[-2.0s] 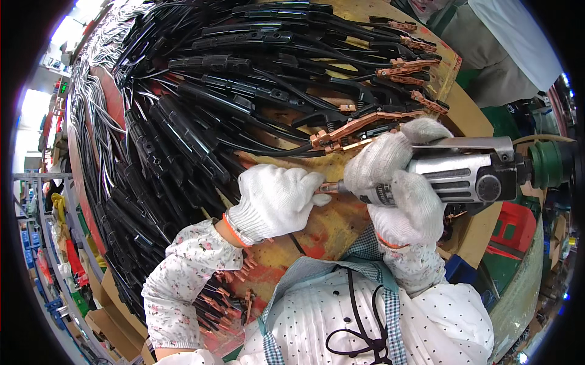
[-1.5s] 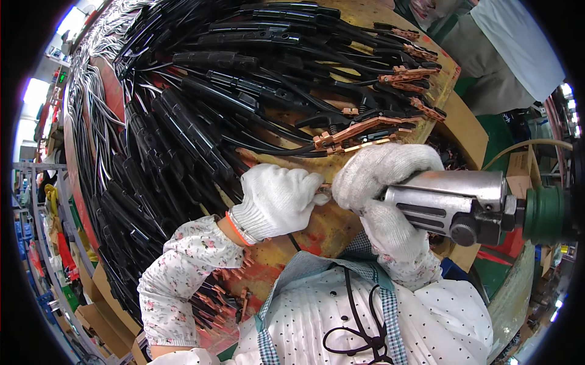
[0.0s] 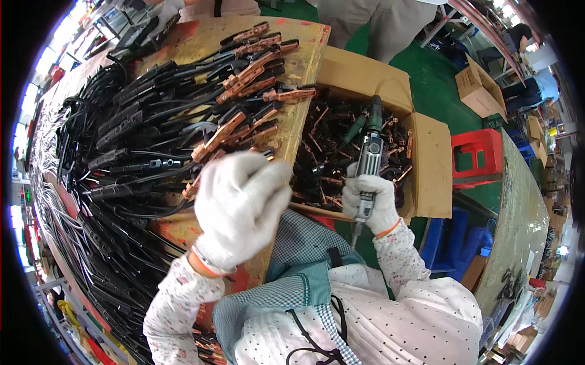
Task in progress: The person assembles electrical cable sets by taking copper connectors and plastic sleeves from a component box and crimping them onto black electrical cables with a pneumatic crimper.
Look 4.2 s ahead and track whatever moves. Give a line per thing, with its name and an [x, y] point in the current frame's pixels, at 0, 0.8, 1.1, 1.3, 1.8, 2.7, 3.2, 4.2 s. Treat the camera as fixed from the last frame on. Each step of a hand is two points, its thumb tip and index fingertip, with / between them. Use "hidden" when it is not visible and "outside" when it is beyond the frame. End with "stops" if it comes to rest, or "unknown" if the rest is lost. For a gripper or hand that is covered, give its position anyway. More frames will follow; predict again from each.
silver and green pneumatic tool: [369, 162] [374, 177] [374, 178] [375, 176] [368, 171] [391, 173] [386, 187] [386, 187]
left hand: [279, 189]/[284, 172] [361, 198]/[348, 189] [366, 200]/[350, 194] [368, 199]/[352, 192] [379, 190]/[358, 189] [294, 264]/[286, 253] [250, 303]/[235, 290] [192, 230]/[191, 230]
right hand: [360, 178]/[354, 171] [333, 206]/[348, 182] [341, 204]/[351, 183] [342, 202]/[349, 182] [375, 182]/[364, 161] [390, 181]/[401, 166] [331, 165]/[330, 152] [303, 222]/[287, 195]

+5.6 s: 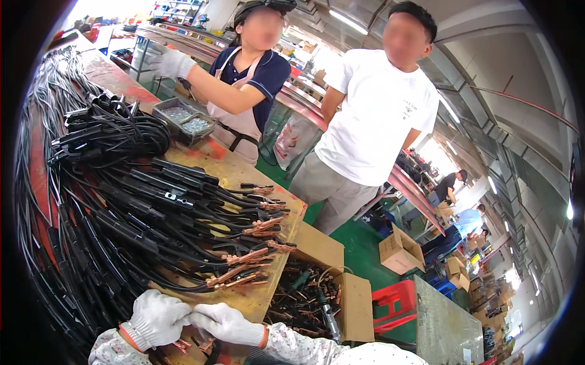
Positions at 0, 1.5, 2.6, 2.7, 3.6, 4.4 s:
copper clamp with black lever: [196, 317] [220, 317] [293, 336] [293, 340] [256, 329] [220, 326]
right hand: [193, 317]/[192, 321] [222, 323]/[221, 313] [289, 342]/[283, 332] [290, 346]/[286, 339] [250, 336]/[244, 324] [225, 337]/[223, 317]

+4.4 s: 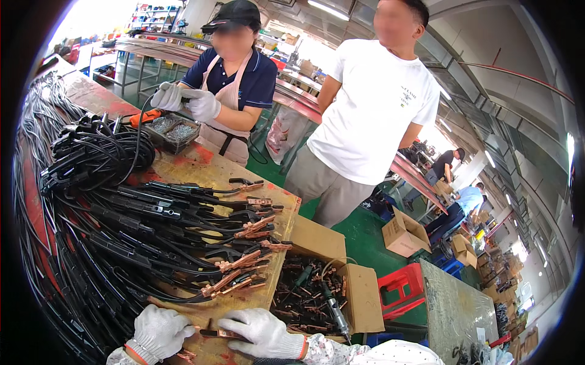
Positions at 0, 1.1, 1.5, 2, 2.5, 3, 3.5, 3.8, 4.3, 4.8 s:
silver and green pneumatic tool: [335, 308] [335, 308] [335, 308] [335, 308] [335, 308] [335, 308] [335, 302] [334, 303] [291, 274] [240, 281]
copper clamp with black lever: [223, 334] [219, 339] [226, 317] [202, 323] [198, 330] [189, 328] [207, 323] [199, 317] [205, 315] [197, 315]
left hand: [192, 333]/[183, 329] [190, 333]/[182, 329] [190, 321]/[193, 316] [186, 327]/[187, 322] [187, 335]/[184, 335] [177, 339]/[170, 337] [191, 340]/[186, 316] [180, 328]/[176, 314] [190, 327]/[186, 313] [190, 325]/[184, 314]
right hand: [229, 344]/[225, 325] [227, 345]/[225, 332] [224, 328]/[226, 315] [203, 332]/[203, 318] [199, 335]/[200, 324] [192, 336]/[192, 325] [333, 311]/[345, 296] [325, 312]/[332, 311] [285, 268]/[266, 267] [216, 285]/[223, 259]

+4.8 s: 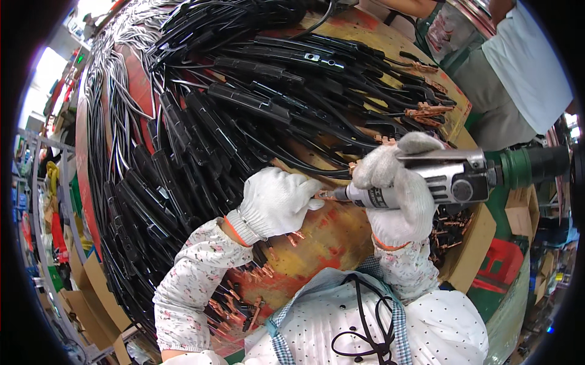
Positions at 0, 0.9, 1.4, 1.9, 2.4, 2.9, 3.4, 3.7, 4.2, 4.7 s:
silver and green pneumatic tool: [448, 178] [439, 192] [431, 192] [414, 193] [413, 203] [472, 205] [463, 240] [459, 242] stops
copper clamp with black lever: [326, 194] [327, 196] [326, 196] [327, 196] [328, 197] [342, 208] [362, 192] [359, 182] stops
black cable with plastic sleeve: [215, 128] [210, 129] [210, 131] [209, 129] [209, 129] [215, 139] [274, 130] [276, 135] [231, 137] [231, 137]
left hand: [312, 204]/[311, 189] [323, 207]/[312, 197] [318, 205]/[311, 198] [323, 205]/[312, 197] [323, 205]/[313, 197] [320, 206]/[315, 198] [329, 203]/[338, 175] [331, 197]/[335, 162] [315, 261]/[328, 244] [299, 193]/[300, 193]
right hand: [390, 168]/[409, 136] [399, 195]/[400, 147] [391, 201]/[395, 150] [379, 199]/[385, 147] [375, 219]/[383, 173] [369, 188]/[380, 162] [449, 244]/[453, 246] [437, 208]/[450, 197] [404, 209]/[406, 208] [427, 238]/[427, 219]

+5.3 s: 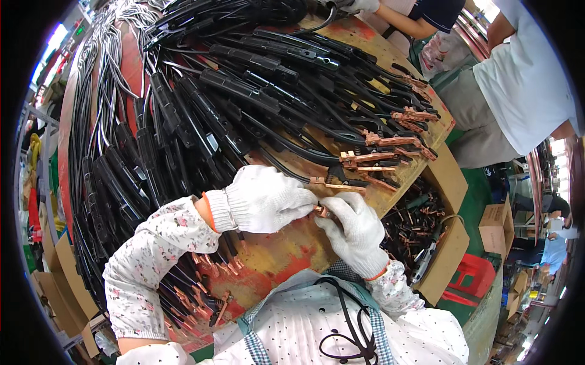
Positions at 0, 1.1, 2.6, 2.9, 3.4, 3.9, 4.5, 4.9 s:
silver and green pneumatic tool: [427, 255] [427, 255] [431, 248] [419, 256] [438, 192] [429, 207] [428, 219] [445, 222]
black cable with plastic sleeve: [195, 121] [195, 128] [195, 131] [188, 132] [198, 125] [193, 121] [193, 116] [173, 100]
left hand: [302, 211]/[305, 203] [301, 211]/[292, 216] [300, 225]/[298, 198] [305, 217]/[307, 196] [300, 214]/[296, 199] [308, 213]/[298, 200] [303, 210]/[298, 201] [303, 212]/[293, 207]
right hand: [319, 222]/[325, 204] [312, 219]/[315, 203] [423, 247]/[445, 240] [423, 245]/[420, 244] [429, 187]/[423, 145] [387, 203]/[406, 165] [362, 222]/[388, 188] [411, 229]/[415, 199]

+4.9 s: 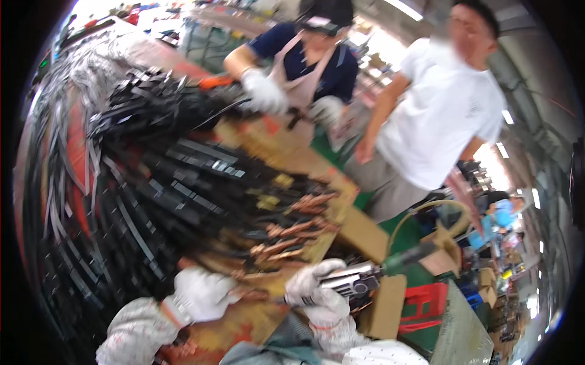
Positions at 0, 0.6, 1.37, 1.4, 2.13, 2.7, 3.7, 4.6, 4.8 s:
silver and green pneumatic tool: [352, 279] [356, 304] stops
copper clamp with black lever: [251, 294] [265, 278] [258, 281] stops
black cable with plastic sleeve: [123, 205] [145, 216] stops
copper clamp with black lever: hidden hidden [226, 295] [226, 296] [205, 289] [231, 293] [229, 299] [314, 307] [312, 303]
black cable with plastic sleeve: hidden [116, 239] [123, 237] [123, 239] [133, 240] [116, 230] [116, 232] stops
left hand: [236, 296]/[227, 292] [244, 296]/[247, 274] [189, 314]/[181, 307] [188, 316]/[180, 310] [199, 316]/[190, 303] [220, 303]/[208, 294] [221, 307]/[207, 299] [227, 300]/[213, 296] [228, 301]/[214, 296]
right hand: [323, 292]/[321, 269] [339, 298]/[349, 288] [220, 297]/[218, 290] [221, 297]/[219, 288] [207, 298]/[213, 286] [238, 299]/[243, 292] [233, 313]/[243, 309] [314, 315]/[321, 308] [318, 314]/[322, 309]

